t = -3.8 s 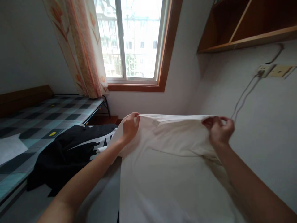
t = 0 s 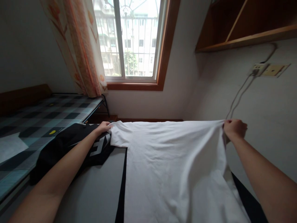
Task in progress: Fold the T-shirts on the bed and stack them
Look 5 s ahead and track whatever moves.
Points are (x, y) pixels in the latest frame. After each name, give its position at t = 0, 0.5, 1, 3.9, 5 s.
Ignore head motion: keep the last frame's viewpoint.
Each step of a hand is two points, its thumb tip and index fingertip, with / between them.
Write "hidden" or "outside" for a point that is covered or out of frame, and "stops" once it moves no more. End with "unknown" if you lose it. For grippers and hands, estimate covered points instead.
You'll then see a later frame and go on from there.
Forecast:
white T-shirt: (172, 167) (171, 168) (173, 172) (178, 189) (169, 178)
left hand: (116, 127)/(113, 127) (110, 125)/(109, 122) (126, 149)/(121, 153) outside/(122, 216) (116, 153)/(119, 142)
right hand: (225, 123)/(226, 124) (203, 140)/(204, 143) (217, 149)/(218, 150) unknown

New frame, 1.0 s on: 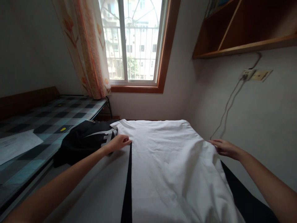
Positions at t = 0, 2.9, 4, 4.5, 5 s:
white T-shirt: (172, 164) (176, 173) (169, 168) (169, 159) (168, 160)
left hand: (131, 141)/(127, 145) (125, 207)/(130, 189) (122, 145)/(125, 135) (113, 135)/(114, 127) (90, 116)/(93, 118)

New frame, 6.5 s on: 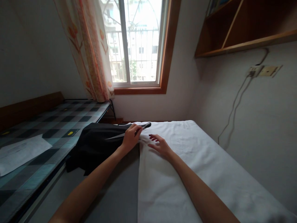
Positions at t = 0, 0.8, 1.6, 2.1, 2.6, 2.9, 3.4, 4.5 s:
black T-shirt with large Nike logo: (103, 142) (147, 140) (144, 141) (144, 141) (144, 141) (145, 141) (146, 141) (145, 136)
left hand: (142, 130)/(143, 132) (143, 146)/(144, 130) (122, 132)/(121, 129) (124, 132)/(121, 132) (121, 134)/(122, 132) (130, 134)/(133, 128) (138, 138)/(142, 136) (133, 125)/(134, 118)
right hand: (149, 144)/(148, 139) (181, 129)/(186, 126) (158, 140)/(157, 137) (159, 140)/(157, 137) (159, 140)/(157, 137) (161, 140)/(157, 138) (160, 142)/(157, 142) (166, 134)/(165, 131)

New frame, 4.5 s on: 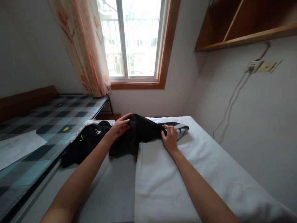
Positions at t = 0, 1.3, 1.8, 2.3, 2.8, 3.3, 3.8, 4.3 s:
black T-shirt with large Nike logo: (143, 131) (141, 133) (141, 136) (144, 135) (145, 133) (147, 129) (159, 122) (150, 130)
right hand: (163, 129)/(162, 127) (167, 128)/(166, 125) (157, 135)/(153, 132) (156, 136)/(153, 129) (155, 140)/(151, 128) (145, 133)/(141, 130) (162, 109)/(159, 110) (151, 128)/(149, 121)

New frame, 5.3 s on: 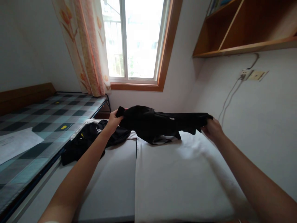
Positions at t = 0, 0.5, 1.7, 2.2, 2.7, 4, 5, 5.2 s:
black T-shirt with large Nike logo: (158, 125) (156, 138) (171, 122) (242, 148) (192, 184) (180, 179) (168, 158) (167, 156)
left hand: (127, 116)/(127, 110) (132, 140)/(135, 123) (135, 115)/(136, 113) (147, 101)/(152, 91) (142, 134)/(144, 130) (151, 128)/(150, 129) (144, 122)/(147, 120) (143, 119)/(146, 118)
right hand: (201, 117)/(202, 117) (187, 149)/(185, 146) (213, 109)/(218, 106) unknown

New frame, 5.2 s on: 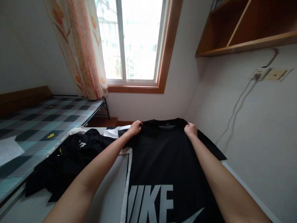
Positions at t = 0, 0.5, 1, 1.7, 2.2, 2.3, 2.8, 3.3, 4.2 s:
black T-shirt with large Nike logo: (167, 175) (164, 172) (165, 171) (171, 173) (172, 173) (171, 173) (169, 173) (173, 175) (181, 198)
left hand: (139, 127)/(143, 126) (132, 126)/(132, 125) (126, 124)/(122, 126) (124, 136)/(126, 131) (125, 137)/(125, 132) (125, 137)/(125, 132) (124, 136)/(123, 129) (119, 140)/(119, 135) (134, 181)/(134, 172)
right hand: (186, 125)/(185, 123) (172, 128)/(174, 126) (172, 129)/(174, 126) unknown

